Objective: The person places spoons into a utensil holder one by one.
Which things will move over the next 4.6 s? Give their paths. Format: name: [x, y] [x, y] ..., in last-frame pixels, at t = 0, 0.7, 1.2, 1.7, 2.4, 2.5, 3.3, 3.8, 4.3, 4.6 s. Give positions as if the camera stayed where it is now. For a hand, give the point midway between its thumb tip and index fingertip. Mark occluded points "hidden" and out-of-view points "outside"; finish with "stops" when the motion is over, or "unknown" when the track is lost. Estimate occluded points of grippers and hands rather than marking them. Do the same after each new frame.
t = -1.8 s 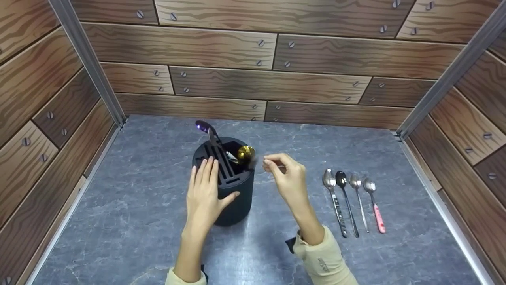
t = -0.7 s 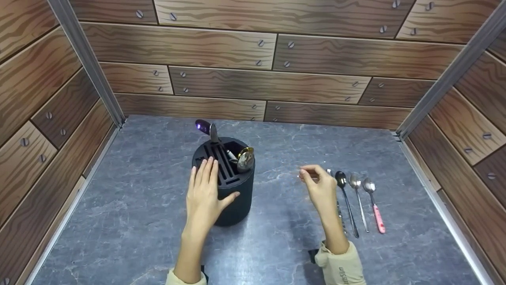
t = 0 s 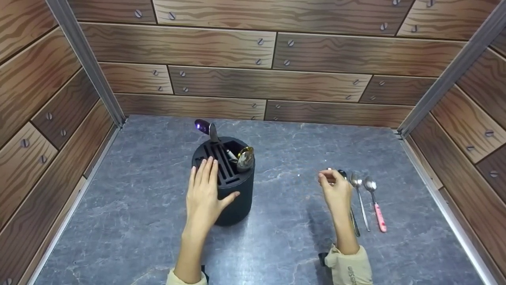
steel spoon with black patterned handle: [335, 199] [335, 199] [335, 199] [335, 199] [334, 198] [334, 198] [332, 194] [330, 193] stops
right hand: [326, 176] [338, 182] [338, 192] [340, 201] [340, 203] [340, 202] [337, 197] [334, 196] stops

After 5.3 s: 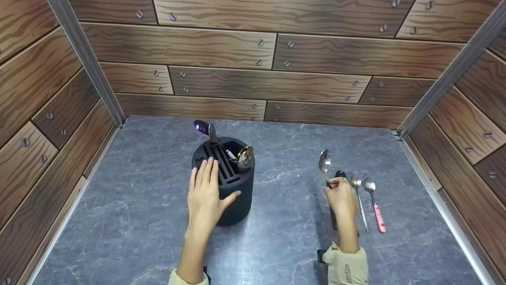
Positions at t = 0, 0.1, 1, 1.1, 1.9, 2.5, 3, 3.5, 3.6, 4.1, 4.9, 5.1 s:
steel spoon with black patterned handle: [329, 185] [328, 185] [325, 183] [324, 182] [322, 177] [322, 175] [314, 173] [304, 171] [302, 170] [283, 165] [250, 163] [242, 165]
right hand: [333, 188] [333, 187] [331, 183] [330, 183] [328, 179] [327, 177] [318, 177] [308, 176] [307, 176] [288, 168] [260, 166] [260, 165]

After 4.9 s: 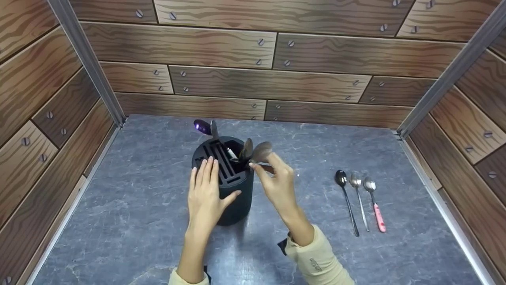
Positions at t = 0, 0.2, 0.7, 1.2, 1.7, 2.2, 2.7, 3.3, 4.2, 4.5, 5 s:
steel spoon with black patterned handle: [250, 162] [242, 164] [236, 172] stops
right hand: [260, 165] [260, 164] [275, 167] [287, 171] [301, 173] [316, 174] [328, 175] [341, 180] [351, 198] [351, 202] [354, 201]

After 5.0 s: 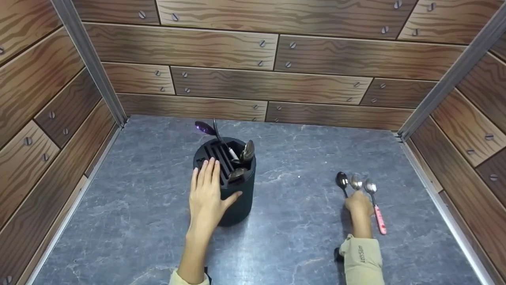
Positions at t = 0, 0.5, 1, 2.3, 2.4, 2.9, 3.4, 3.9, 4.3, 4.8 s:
long black spoon: [349, 203] [346, 202] [344, 198] [331, 187] [332, 185] [334, 184] [332, 183] [328, 182] [323, 180] [318, 178]
right hand: [355, 203] [353, 205] [349, 201] [337, 188] [337, 187] [338, 187] [337, 187] [332, 187] [325, 185] [319, 183]

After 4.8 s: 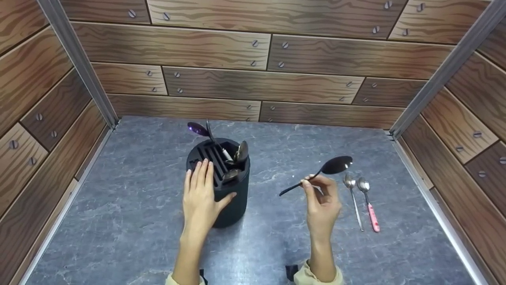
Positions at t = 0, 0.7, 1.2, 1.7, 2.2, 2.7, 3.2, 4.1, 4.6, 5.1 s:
long black spoon: [311, 177] [305, 169] [285, 156] [257, 157] [243, 160] [232, 161] stops
right hand: [313, 182] [305, 174] [286, 163] [264, 163] [255, 168] [269, 171] [284, 174] [327, 182] [345, 188] [359, 195]

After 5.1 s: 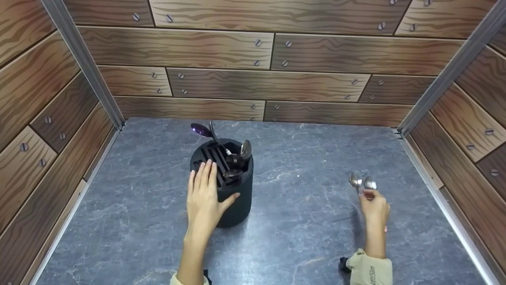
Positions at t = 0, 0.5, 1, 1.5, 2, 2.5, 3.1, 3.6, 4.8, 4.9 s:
slim all-silver spoon: [361, 199] [361, 199] [361, 202] [359, 203] [356, 204] [357, 205] [355, 206] [352, 203] [332, 199] [333, 199]
right hand: [366, 195] [371, 205] [368, 208] [367, 209] [366, 209] [364, 209] [359, 208] [355, 206] [337, 202] [337, 202]

